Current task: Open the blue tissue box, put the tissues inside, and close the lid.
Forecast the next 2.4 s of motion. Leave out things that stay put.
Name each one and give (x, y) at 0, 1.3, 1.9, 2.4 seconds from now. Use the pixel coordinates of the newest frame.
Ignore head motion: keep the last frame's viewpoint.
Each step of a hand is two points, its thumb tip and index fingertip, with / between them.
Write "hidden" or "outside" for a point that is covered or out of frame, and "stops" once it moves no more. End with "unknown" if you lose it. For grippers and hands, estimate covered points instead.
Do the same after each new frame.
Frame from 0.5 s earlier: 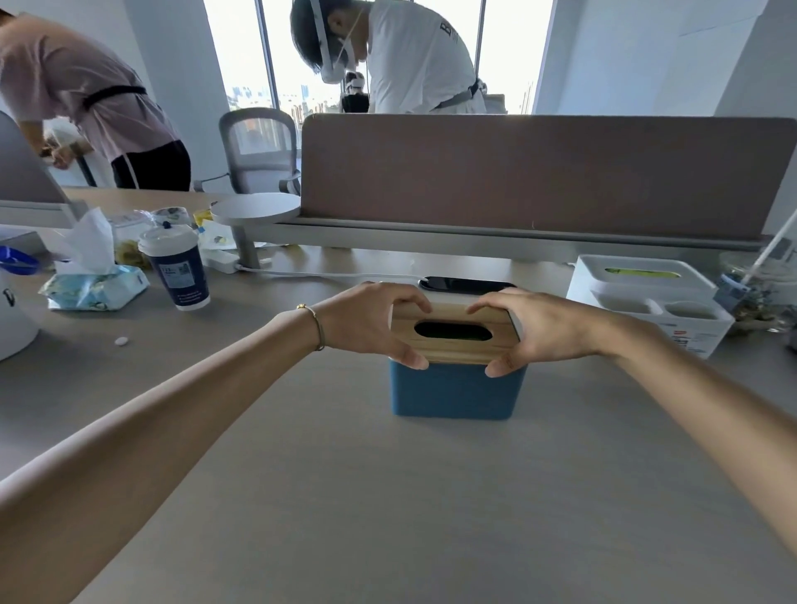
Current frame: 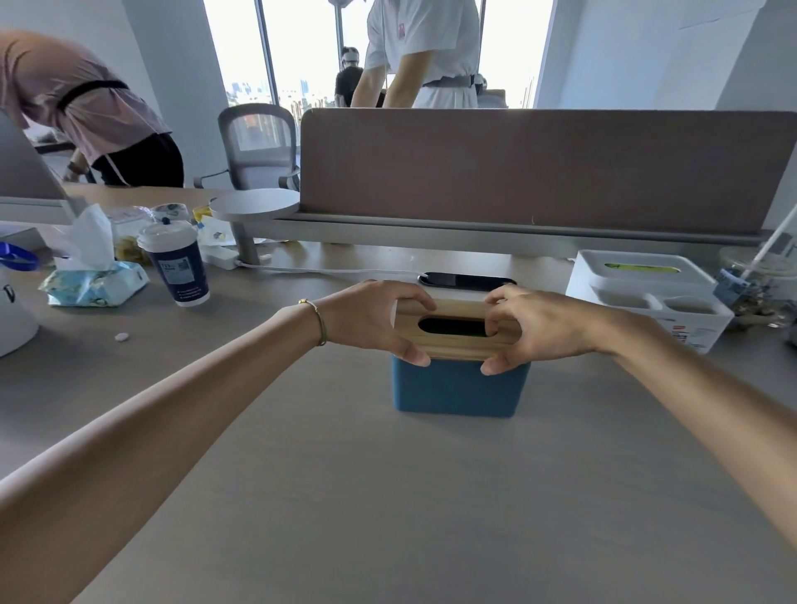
wooden slotted tissue box lid: (456, 329) (456, 332) (507, 301) (530, 266)
blue tissue box: (458, 384) (458, 384) (508, 344) (527, 304)
left hand: (431, 359)/(435, 310) (440, 321)/(438, 293) (514, 352)/(497, 314) (535, 308)/(519, 282)
right hand: (482, 372)/(489, 341) (474, 332)/(470, 300) (514, 347)/(517, 310) (539, 300)/(542, 274)

